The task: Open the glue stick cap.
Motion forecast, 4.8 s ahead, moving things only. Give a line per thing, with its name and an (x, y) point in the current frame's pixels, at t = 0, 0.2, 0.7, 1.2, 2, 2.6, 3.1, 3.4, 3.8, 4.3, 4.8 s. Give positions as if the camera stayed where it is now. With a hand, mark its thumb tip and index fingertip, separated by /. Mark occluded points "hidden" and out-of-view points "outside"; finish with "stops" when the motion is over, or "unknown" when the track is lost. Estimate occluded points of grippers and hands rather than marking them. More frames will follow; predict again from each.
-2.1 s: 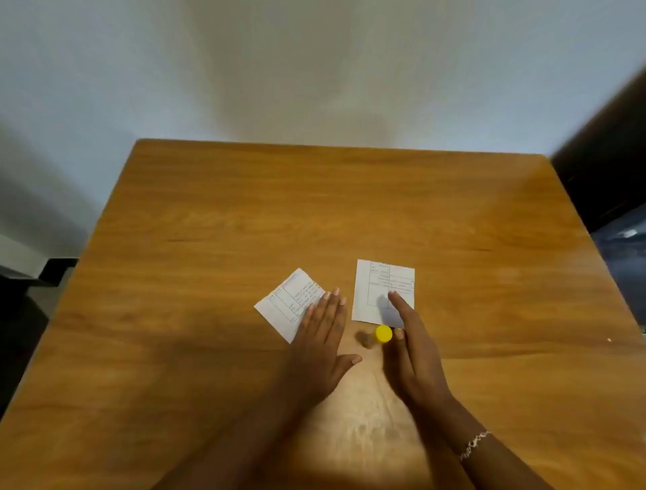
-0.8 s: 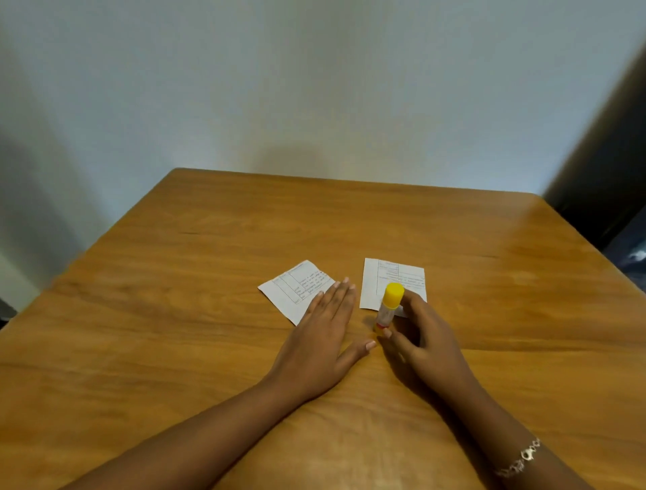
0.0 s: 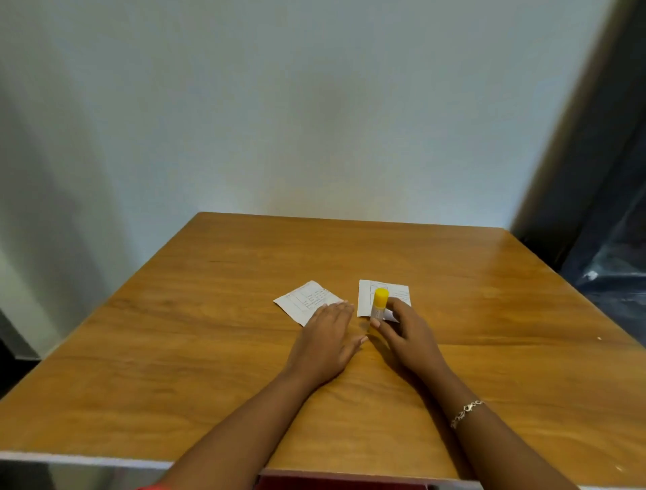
white and yellow glue stick: (378, 312) (375, 320) (341, 331) (349, 334) (343, 336) (339, 335) (350, 332) (357, 326) (355, 326) (360, 319) (363, 311)
yellow glue stick cap: (381, 297) (378, 304) (349, 321) (358, 331) hidden hidden hidden hidden hidden hidden (379, 301)
left hand: (367, 333)/(354, 300) (365, 334)/(355, 308) (351, 328)/(345, 320) (360, 333)/(357, 316) (357, 334)/(347, 327) (348, 332)/(337, 321) (370, 348)/(367, 330) (359, 321)/(352, 319) (378, 345)/(372, 329) (365, 315)/(364, 324) (380, 316)/(373, 310)
right hand: (373, 319)/(373, 304) (370, 323)/(375, 317) (357, 326)/(352, 325) (353, 308)/(379, 343) (351, 298)/(363, 327) (334, 297)/(354, 323) (344, 299)/(364, 328) (355, 287)/(374, 313) (346, 289)/(364, 312) (359, 284)/(382, 307) (364, 269)/(391, 299)

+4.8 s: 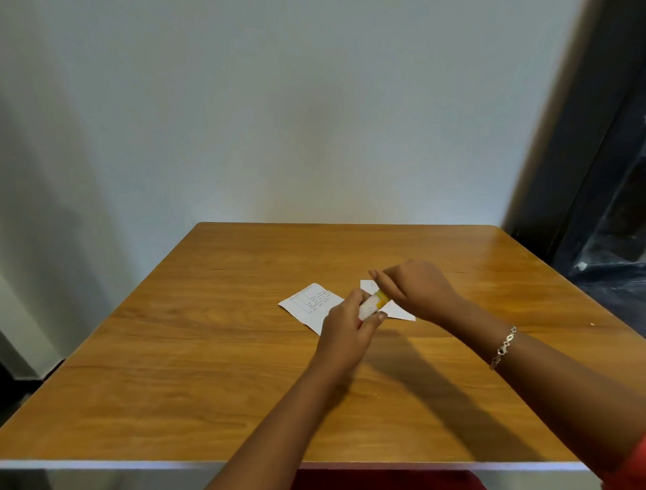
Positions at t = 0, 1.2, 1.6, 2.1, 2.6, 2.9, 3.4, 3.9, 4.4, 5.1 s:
white and yellow glue stick: (367, 308) (355, 313) (368, 327) (374, 331) (370, 324) (372, 331) (368, 322) (339, 328) (358, 344) (363, 335)
yellow glue stick cap: (383, 297) (362, 292) (366, 297) (372, 299) (360, 298) (366, 299) (356, 294) (347, 311) (377, 323) (392, 309)
left hand: (384, 312)/(376, 307) (369, 309)/(374, 322) (364, 288)/(389, 296) (369, 291)/(389, 305) (368, 293)/(381, 302) (361, 280)/(394, 294) (365, 285)/(380, 299) (357, 314)/(355, 322) (370, 341)/(364, 331) (363, 327)/(379, 337)
right hand: (367, 267)/(393, 295) (380, 308)/(372, 273) (364, 335)/(350, 342) (371, 318)/(357, 325) (360, 325)/(352, 314) (371, 314)/(359, 334) (358, 321)/(348, 326) (361, 335)/(346, 341) (358, 317)/(368, 321) (394, 312)/(391, 315)

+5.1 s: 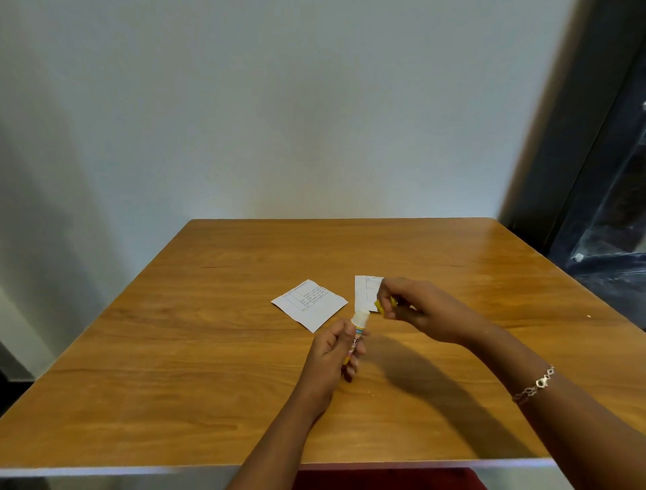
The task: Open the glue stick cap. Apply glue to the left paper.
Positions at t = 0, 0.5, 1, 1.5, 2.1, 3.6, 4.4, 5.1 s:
white and yellow glue stick: (356, 332) (352, 317) (349, 320) (342, 322) (353, 323) (361, 327) (359, 324) (358, 322)
yellow glue stick cap: (385, 305) (441, 320) (441, 332) stops
left hand: (356, 324)/(373, 334) (364, 318)/(361, 307) (362, 320)/(354, 310) (352, 316)/(341, 313) (358, 315)/(360, 312) (372, 322)/(362, 323) (361, 314)/(368, 311) (356, 310)/(371, 310)
right hand: (387, 309)/(384, 312) (434, 328)/(430, 310) (433, 343)/(430, 317) (344, 360)/(343, 326) (360, 343)/(354, 330) (348, 359)/(355, 329) (353, 347)/(341, 341) (350, 353)/(349, 333)

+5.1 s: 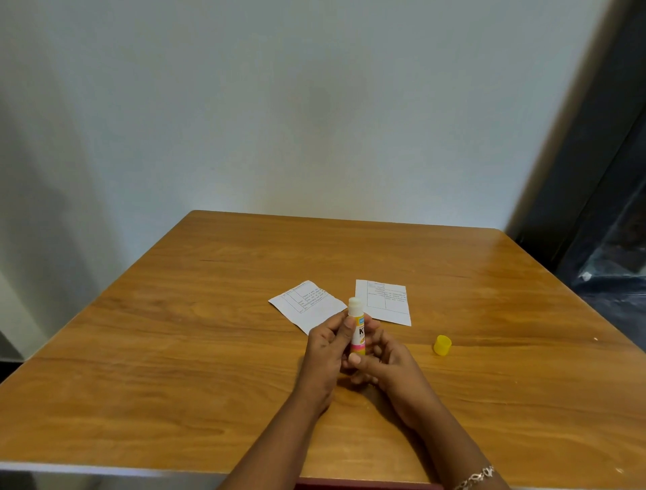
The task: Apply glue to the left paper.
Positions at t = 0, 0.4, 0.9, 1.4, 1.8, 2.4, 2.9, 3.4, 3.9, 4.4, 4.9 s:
right hand: (347, 362)/(347, 340) (352, 356)/(340, 352) (352, 358)/(342, 355) (356, 358)/(353, 327) (351, 366)/(353, 327) (353, 364)/(350, 329) (352, 363)/(352, 329) (350, 360)/(352, 329) (349, 362)/(351, 328) (346, 364)/(352, 329) (359, 351)/(356, 322)

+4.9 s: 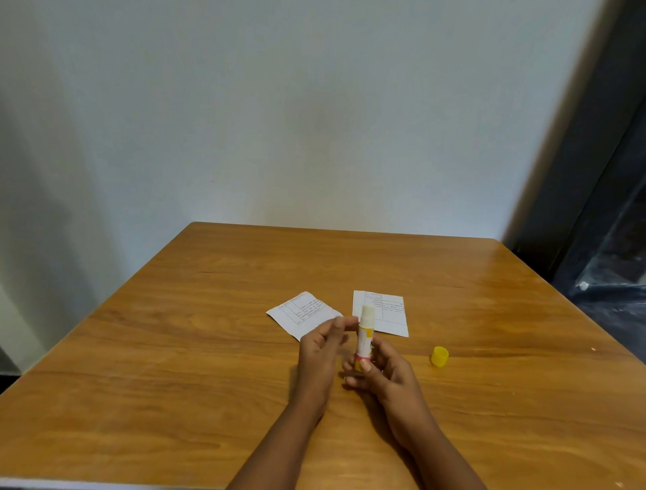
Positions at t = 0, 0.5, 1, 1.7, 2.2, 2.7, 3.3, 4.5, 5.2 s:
white and yellow glue stick: (365, 338) (374, 339) (366, 318) (308, 306) (308, 303) (298, 302) (296, 306) (345, 308) (341, 317)
white paper slip with writing: (305, 316) (313, 323) (312, 355) stops
left hand: (345, 319)/(360, 321) (337, 328)/(330, 308) (337, 360)/(333, 360) (338, 362)/(333, 358) (340, 359)/(336, 355) (337, 361)/(334, 357) (338, 360)/(335, 356) (334, 356)/(333, 357) (330, 360)/(329, 347)
right hand: (356, 362)/(353, 333) (361, 357)/(356, 339) (369, 325)/(365, 308) (304, 301)/(303, 307) (299, 303)/(301, 300) (286, 300)/(298, 309) (284, 307)/(297, 312) (333, 305)/(342, 312) (329, 317)/(342, 323)

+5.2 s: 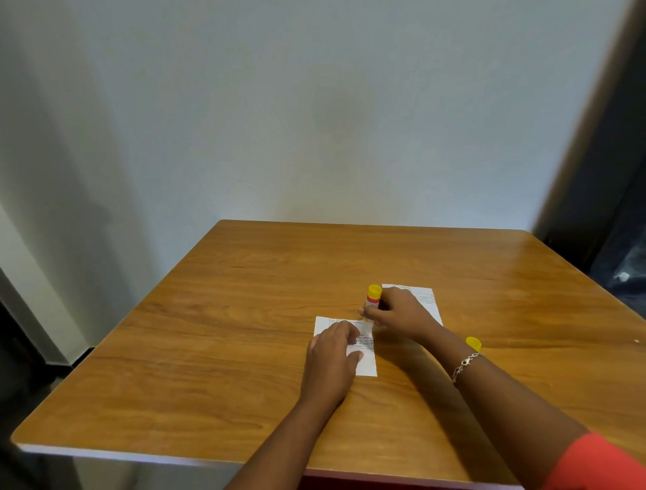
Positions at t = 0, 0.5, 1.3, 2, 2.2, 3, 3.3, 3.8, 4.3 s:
white and yellow glue stick: (370, 308) (373, 325) (407, 334) (388, 312) (383, 313) (385, 334) (387, 347) (417, 344) (412, 331)
left hand: (361, 349)/(360, 337) (348, 347)/(357, 339) (342, 351)/(359, 342) (363, 347)/(352, 336) (363, 347)/(351, 339) (364, 347)/(353, 339) (364, 346)/(353, 336) (345, 346)/(360, 338) (352, 350)/(345, 332)
right hand: (359, 308)/(372, 314) (360, 327)/(373, 331) (399, 325)/(393, 334) (378, 307)/(380, 311) (372, 307)/(375, 310) (372, 333)/(377, 336) (373, 347)/(379, 354) (408, 337)/(403, 341) (402, 322)/(400, 327)

